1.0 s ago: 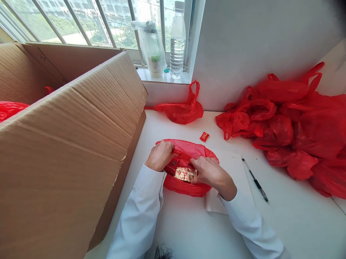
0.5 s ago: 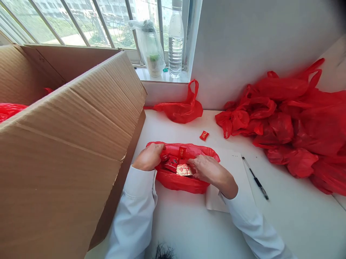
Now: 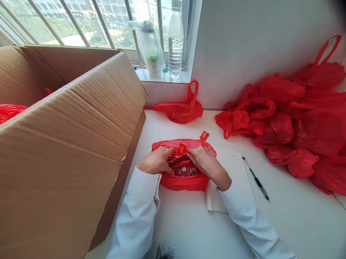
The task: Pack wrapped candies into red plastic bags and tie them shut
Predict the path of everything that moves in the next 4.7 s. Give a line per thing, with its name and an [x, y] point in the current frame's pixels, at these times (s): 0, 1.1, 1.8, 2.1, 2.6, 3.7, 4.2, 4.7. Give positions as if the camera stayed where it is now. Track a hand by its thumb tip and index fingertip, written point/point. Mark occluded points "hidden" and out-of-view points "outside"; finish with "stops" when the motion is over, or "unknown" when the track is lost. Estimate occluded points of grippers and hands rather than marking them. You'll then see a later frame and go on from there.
red candy with black character: hidden [173, 152] [177, 150] [187, 150] [190, 152] [224, 135] [214, 138] [211, 138]
long gold and red snack packet: [180, 159] hidden [178, 160] [173, 156] [175, 158] [190, 163] [195, 171] [178, 155]
left hand: [176, 168]/[175, 158] [172, 151]/[170, 153] [172, 146]/[173, 150] [181, 146]/[182, 147] [168, 168]/[168, 162] [188, 173]/[186, 163] [193, 175]/[188, 167] [182, 166]/[175, 163]

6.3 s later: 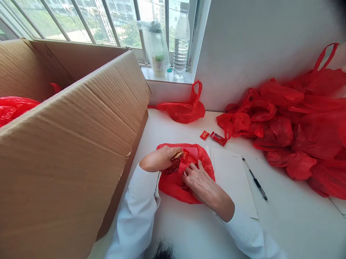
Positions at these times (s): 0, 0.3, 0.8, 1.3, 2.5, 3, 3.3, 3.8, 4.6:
long gold and red snack packet: [177, 155] [174, 152] [177, 151] hidden hidden hidden [176, 151] [168, 158] [176, 161]
dark red packet with gold characters: [173, 167] [173, 167] [173, 167] [173, 167] [173, 167] [182, 166] [188, 168] [188, 172] [182, 172]
slim dark red candy: hidden [187, 170] [200, 151] [199, 153] [197, 160] hidden hidden hidden hidden
left hand: [173, 161]/[178, 163] [166, 160]/[181, 153] [176, 157]/[185, 157] [178, 154]/[183, 156] [178, 154]/[182, 158] [184, 156]/[188, 157] [182, 155]/[183, 156] [180, 137]/[180, 150] [180, 147]/[180, 151]
right hand: [191, 180]/[188, 186] [192, 176]/[191, 177] [196, 157]/[196, 157] [194, 158]/[199, 160] [193, 164]/[197, 169] [187, 167]/[184, 153] [191, 163]/[188, 162] [192, 166]/[192, 169] [199, 177]/[197, 177]

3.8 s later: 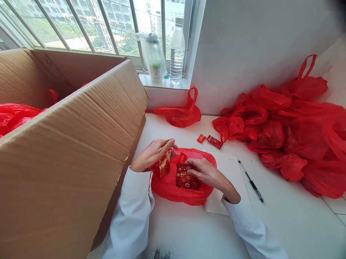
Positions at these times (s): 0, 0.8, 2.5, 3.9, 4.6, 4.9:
red plastic bag with candies: [184, 178] [185, 178] [186, 172] [186, 176] [185, 185] [184, 187]
long gold and red snack packet: [165, 163] [173, 165] [166, 166] [166, 166] [180, 185] [174, 173]
dark red packet with gold characters: [185, 176] [180, 176] [179, 189] stops
left hand: [177, 141]/[177, 154] [177, 151]/[177, 155] [158, 159]/[166, 159] [165, 148]/[174, 146] [162, 147]/[172, 139] [156, 165]/[167, 145]
right hand: [189, 170]/[189, 173] [196, 181]/[195, 181] unknown

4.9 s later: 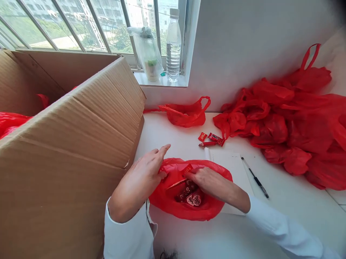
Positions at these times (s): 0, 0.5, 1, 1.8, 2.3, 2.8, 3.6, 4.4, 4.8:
red plastic bag with candies: [189, 189] [185, 185] [186, 177] [187, 177] [186, 182] [183, 189] [207, 217] [205, 190] [212, 233]
long gold and red snack packet: [177, 184] [177, 184] [177, 184] [177, 184] [177, 184] [177, 184] hidden [190, 181] hidden
small red plastic bag of spare candies: [185, 115] [185, 115] [182, 119] [184, 122] [182, 115] [186, 115] stops
left hand: [158, 169]/[169, 146] [151, 164]/[162, 162] [154, 163]/[163, 167] [151, 167]/[162, 158] [154, 162]/[163, 161] [148, 176]/[156, 181] unknown
right hand: [197, 177]/[191, 183] [186, 135]/[181, 135] [180, 138]/[174, 133] [183, 142]/[182, 138] [179, 128]/[173, 124] [213, 179]/[200, 173] [225, 135]/[218, 135] [233, 139]/[224, 138] [215, 176]/[193, 192]

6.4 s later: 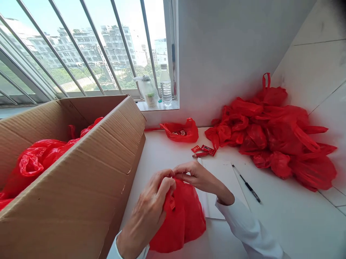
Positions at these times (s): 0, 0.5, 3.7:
red plastic bag with candies: [178, 216] [173, 223] hidden
left hand: [166, 191]/[176, 195] [157, 235]/[167, 231] [163, 199]/[167, 193]
right hand: [175, 179]/[170, 187] [185, 177]/[185, 181] [243, 172]/[241, 169]

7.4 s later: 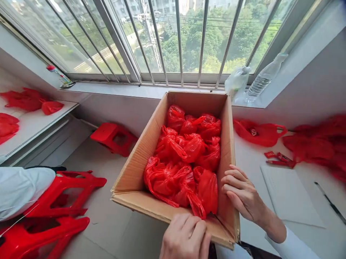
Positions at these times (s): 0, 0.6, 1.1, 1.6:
right hand: [229, 191]/[225, 198] [222, 190]/[217, 201] [224, 189]/[218, 198] [228, 194]/[224, 203]

